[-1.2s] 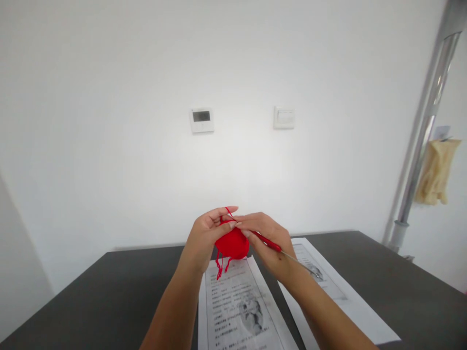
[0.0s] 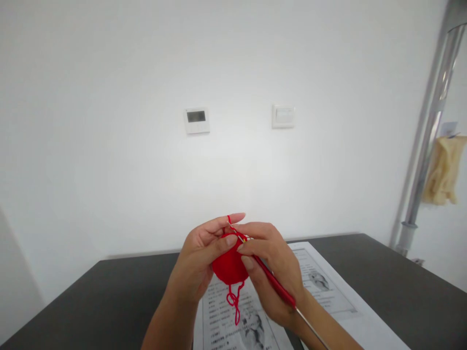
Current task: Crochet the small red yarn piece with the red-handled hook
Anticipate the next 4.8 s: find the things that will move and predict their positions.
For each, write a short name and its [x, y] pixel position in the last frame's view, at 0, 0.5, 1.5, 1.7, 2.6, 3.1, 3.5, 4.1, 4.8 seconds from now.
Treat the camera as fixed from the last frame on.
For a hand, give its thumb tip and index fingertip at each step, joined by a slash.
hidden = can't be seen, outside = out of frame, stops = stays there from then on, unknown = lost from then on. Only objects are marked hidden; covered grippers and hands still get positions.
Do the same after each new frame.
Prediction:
red crochet piece with yellow stitch marker: [230, 261] [225, 277] [220, 275] [221, 275] [229, 264] [228, 278] [234, 285] [230, 270] [210, 280]
red-handled crochet hook: [277, 285] [288, 258] [286, 254] [286, 254] [288, 252] stops
left hand: [240, 235]/[241, 217] [240, 247]/[248, 231] [240, 244]/[244, 230] [240, 243]/[243, 228] [243, 239]/[241, 219] [242, 246]/[246, 225] [248, 252]/[256, 235] [243, 242]/[243, 219] [230, 247]/[243, 222]
right hand: [245, 256]/[233, 253] [249, 251]/[239, 252] [248, 251]/[238, 247] [250, 251]/[239, 247] [251, 246]/[240, 245] [248, 253]/[239, 251] [250, 253]/[242, 255] [249, 250]/[239, 247] [255, 249]/[248, 246]

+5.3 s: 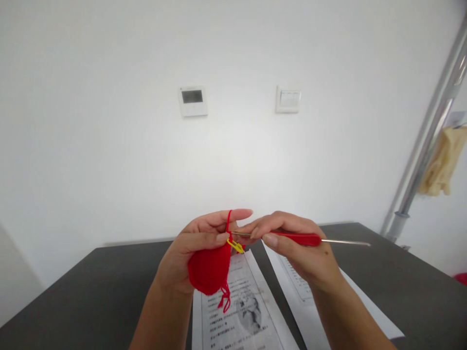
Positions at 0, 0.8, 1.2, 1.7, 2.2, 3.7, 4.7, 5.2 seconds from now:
red crochet piece with yellow stitch marker: [210, 267] [207, 274] [206, 287] [211, 293] [209, 282] [222, 266] [239, 254] [235, 258]
red-handled crochet hook: [299, 238] [300, 243] [305, 245] [311, 246] [306, 242] [297, 238] [303, 249] [302, 234]
left hand: [231, 237]/[247, 214] [231, 255]/[247, 230] [228, 266]/[251, 243] [234, 267]/[259, 247] [231, 257]/[251, 236] [241, 251]/[247, 227] [241, 230]/[242, 220] [236, 234]/[242, 222]
right hand: [261, 238]/[253, 238] [263, 247]/[256, 247] [276, 256]/[265, 255] [287, 258]/[278, 260] [280, 250]/[271, 250] [286, 239]/[277, 243] [263, 237]/[256, 237] [278, 233]/[269, 236]

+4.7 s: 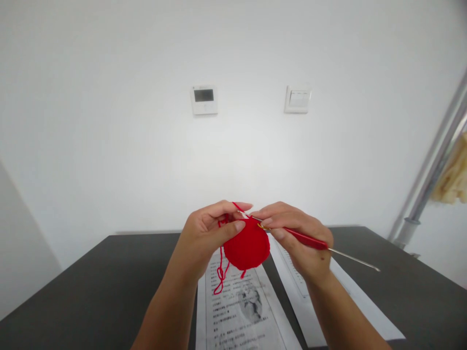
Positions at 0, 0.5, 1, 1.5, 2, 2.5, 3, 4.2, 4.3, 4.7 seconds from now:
red crochet piece with yellow stitch marker: [246, 243] [241, 247] [244, 244] [243, 233] [244, 235] [238, 233] [243, 236] [239, 221] [239, 219] [243, 227]
red-handled crochet hook: [306, 240] [306, 227] [316, 232] [309, 241] [295, 246] [292, 240] [283, 264] [289, 244] [288, 249] [304, 243]
left hand: [248, 222]/[249, 213] [243, 226]/[249, 216] [241, 225]/[251, 217] [237, 218]/[250, 216] [238, 218]/[251, 216] [238, 217]/[239, 201] [248, 215]/[248, 201] [235, 209]/[244, 203] [235, 209]/[242, 202] [242, 214]/[249, 207]
right hand: [269, 229]/[263, 227] [283, 226]/[274, 228] [280, 228]/[270, 238] [271, 227]/[259, 237] [260, 230]/[249, 232] [259, 230]/[252, 228] [255, 241]/[246, 239] [260, 227]/[248, 224] [260, 229]/[247, 229] [271, 229]/[259, 228]

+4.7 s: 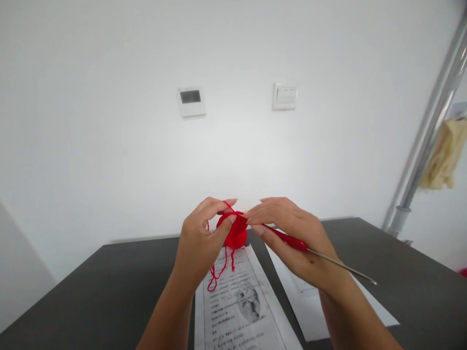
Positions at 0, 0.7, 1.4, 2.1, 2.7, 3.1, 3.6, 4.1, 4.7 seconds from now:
red crochet piece with yellow stitch marker: [233, 227] [242, 261] [234, 248] [222, 240] [225, 246] [226, 251] [233, 235] [225, 231] [218, 237]
red-handled crochet hook: [290, 240] [289, 214] [281, 214] [277, 240] [287, 246] [282, 245] [281, 244] [248, 258] [253, 253]
left hand: [232, 214]/[238, 207] [246, 234]/[248, 221] [235, 225]/[237, 214] [231, 223]/[231, 219] [236, 227]/[236, 204] [237, 233]/[242, 202] [235, 218]/[224, 187] [233, 213]/[225, 183] [227, 217]/[227, 186]
right hand: [258, 228]/[246, 228] [278, 212]/[272, 220] [269, 212]/[264, 213] [250, 235]/[235, 233] [254, 243]/[239, 240] [252, 244]/[237, 242] [249, 230]/[236, 229] [230, 236]/[223, 226] [229, 236]/[218, 232]

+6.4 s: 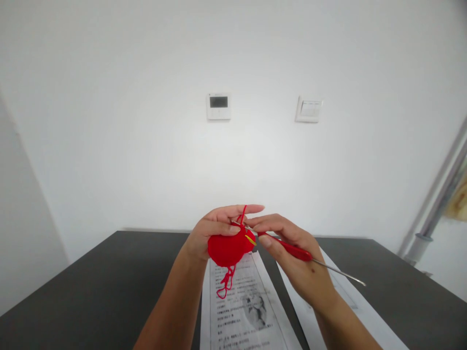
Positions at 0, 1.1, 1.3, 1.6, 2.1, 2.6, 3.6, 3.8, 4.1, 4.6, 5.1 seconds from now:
red crochet piece with yellow stitch marker: [230, 246] [226, 252] [229, 260] [233, 266] [234, 265] [236, 270] [242, 279] [244, 265] [247, 259] [254, 243] [251, 248]
red-handled crochet hook: [293, 250] [319, 256] [323, 249] [339, 263] [335, 254] [344, 254] [333, 249] [340, 261] [315, 277] [324, 252] [322, 246]
left hand: [240, 232]/[259, 210] [241, 234]/[263, 213] [241, 243]/[268, 221] [246, 251]/[278, 232] [245, 248]/[278, 230] [246, 255]/[280, 240] [259, 264]/[274, 242] [258, 251]/[269, 222] [263, 245]/[269, 214] [261, 225]/[260, 204] [258, 224]/[256, 203]
right hand: [260, 236]/[253, 236] [280, 246]/[275, 241] [293, 245]/[285, 242] [299, 260]/[291, 255] [302, 255]/[295, 251] [312, 261]/[304, 257] [313, 255]/[303, 254] [304, 258]/[298, 255] [275, 257]/[268, 251] [285, 241]/[279, 235] [287, 237]/[284, 235]

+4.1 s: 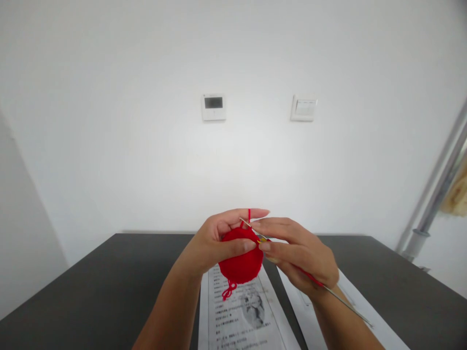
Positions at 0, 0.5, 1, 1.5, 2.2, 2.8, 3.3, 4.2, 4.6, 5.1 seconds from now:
red crochet piece with yellow stitch marker: [241, 258] [248, 242] [245, 247] [246, 249] [247, 239] [249, 238] [255, 242] [248, 229] [249, 236] [249, 248]
red-handled crochet hook: [305, 273] [315, 249] [313, 243] [324, 243] [320, 251] [297, 247] [296, 252] [297, 236] [311, 237] [314, 228]
left hand: [256, 243]/[263, 213] [254, 223]/[254, 203] [251, 223]/[250, 202] [251, 225]/[251, 205] [243, 222]/[253, 205] [248, 223]/[256, 203] [258, 221]/[251, 198] [247, 215]/[246, 195] [253, 221]/[252, 204] [254, 230]/[256, 217]
right hand: [268, 255]/[258, 249] [277, 239]/[270, 233] [279, 235]/[276, 233] [293, 238]/[282, 241] [280, 237]/[267, 242] [264, 236]/[259, 230] [266, 241]/[264, 231] [269, 221]/[263, 220] [277, 229]/[268, 230] [284, 225]/[280, 227]

